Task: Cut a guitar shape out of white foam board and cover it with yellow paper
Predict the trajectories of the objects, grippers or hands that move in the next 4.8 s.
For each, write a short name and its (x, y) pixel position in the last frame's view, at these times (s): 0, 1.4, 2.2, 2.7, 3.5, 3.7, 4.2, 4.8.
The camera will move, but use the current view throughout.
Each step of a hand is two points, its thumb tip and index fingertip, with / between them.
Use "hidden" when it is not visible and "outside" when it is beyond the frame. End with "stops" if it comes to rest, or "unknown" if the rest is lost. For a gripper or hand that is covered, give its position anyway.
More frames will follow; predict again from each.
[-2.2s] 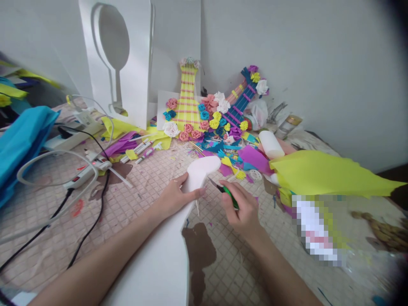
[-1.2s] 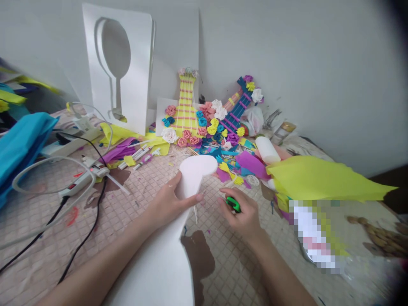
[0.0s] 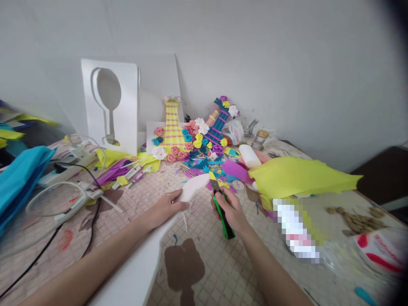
white foam board guitar cutout: (147, 251) (149, 256) (153, 257) (142, 258) (141, 249) (157, 247) (161, 259) (162, 260)
green and black utility knife: (222, 212) (224, 213) (219, 215) (221, 210) (229, 208) (232, 209) (229, 208) (225, 205)
left hand: (189, 202)/(192, 193) (191, 205)/(176, 183) (193, 214)/(181, 186) (191, 211)/(186, 190) (188, 218)/(185, 175) (182, 194)/(182, 191) (166, 186)/(176, 180) (177, 193)/(180, 188)
right hand: (216, 194)/(215, 199) (214, 194)/(214, 201) (208, 202)/(211, 210) (215, 197)/(214, 205) (220, 193)/(220, 188) (225, 187)/(226, 185) (223, 188)/(225, 186) (217, 184)/(220, 182)

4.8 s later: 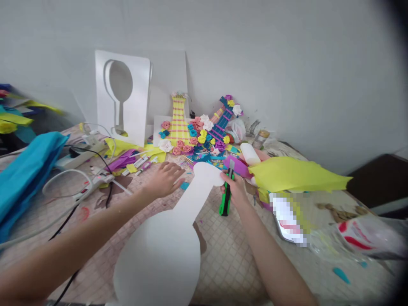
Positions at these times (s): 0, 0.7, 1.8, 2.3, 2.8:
white foam board guitar cutout: (169, 235) (176, 222) (173, 225) stops
green and black utility knife: (226, 192) (217, 190) (155, 168) stops
left hand: (184, 180)/(186, 176) (185, 171)/(186, 167) (162, 172)/(160, 171) (155, 172)/(153, 171) (150, 176)/(147, 171)
right hand: (221, 174)/(222, 173) (210, 177)/(212, 174) (142, 215)/(138, 214) (207, 177)/(202, 177) (274, 187)/(270, 174)

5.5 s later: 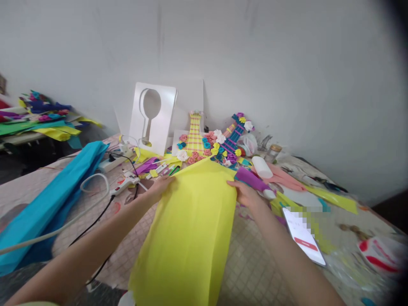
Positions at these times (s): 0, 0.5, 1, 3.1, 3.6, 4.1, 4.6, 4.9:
large yellow paper sheet: (191, 234) (205, 237) (205, 217) (221, 227) (221, 229) (218, 227) (220, 222) (220, 222)
left hand: (176, 177)/(178, 181) (189, 188)/(189, 191) (172, 168)/(173, 171) (177, 190)/(177, 188) (203, 218)/(199, 197) (197, 229)/(197, 207) (199, 239)/(199, 213) (194, 238)/(195, 212)

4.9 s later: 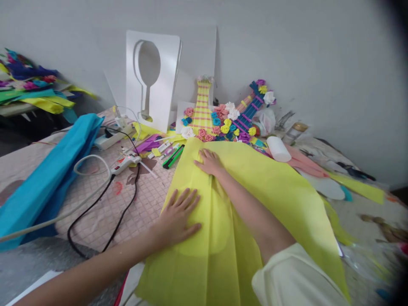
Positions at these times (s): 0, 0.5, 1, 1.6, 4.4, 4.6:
large yellow paper sheet: (238, 221) (238, 221) (238, 221) (238, 221) (257, 219) (255, 218)
white hot glue gun: (126, 162) (126, 162) (126, 162) (126, 162) (113, 170) (104, 193)

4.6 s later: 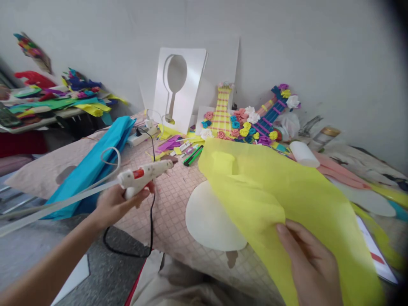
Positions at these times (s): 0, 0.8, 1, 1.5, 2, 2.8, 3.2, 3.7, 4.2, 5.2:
white hot glue gun: (144, 175) (172, 193) (173, 194) (170, 203) (167, 209) (196, 174) (196, 174) (192, 176) (189, 178) (182, 184)
left hand: (150, 190)/(149, 189) (171, 206)/(159, 215) (172, 208)/(160, 214) (167, 218)/(155, 225) (164, 223)/(153, 230) (196, 185)/(185, 188) (195, 185)/(182, 187) (192, 187)/(176, 191) (187, 190)/(170, 195) (178, 197)/(161, 202)
right hand: (274, 229)/(273, 229) (269, 225)/(268, 224) (269, 223)/(269, 224) (269, 222)/(269, 223) (273, 221)/(274, 224) (286, 224)/(288, 227) (285, 222)/(289, 225) (282, 220)/(285, 221) (278, 218)/(280, 222) (275, 219)/(276, 223)

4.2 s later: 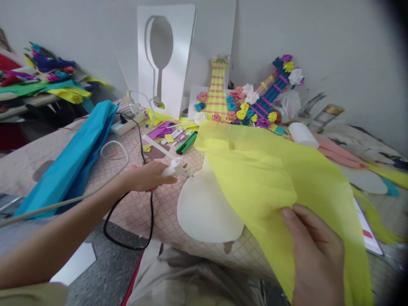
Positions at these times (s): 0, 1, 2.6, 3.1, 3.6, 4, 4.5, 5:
large yellow paper sheet: (284, 195) (286, 194) (266, 204) (264, 201) (266, 198) (256, 201) stops
white hot glue gun: (178, 168) (171, 176) hidden hidden (148, 163) (145, 165) stops
left hand: (178, 181)/(159, 188) (169, 190)/(149, 196) unknown
right hand: (278, 208)/(279, 210) (274, 209)/(274, 212) (225, 235)/(218, 230) (233, 243)/(226, 236) (233, 248)/(223, 243) (226, 251)/(214, 252) (236, 233)/(231, 215) (245, 220)/(249, 197)

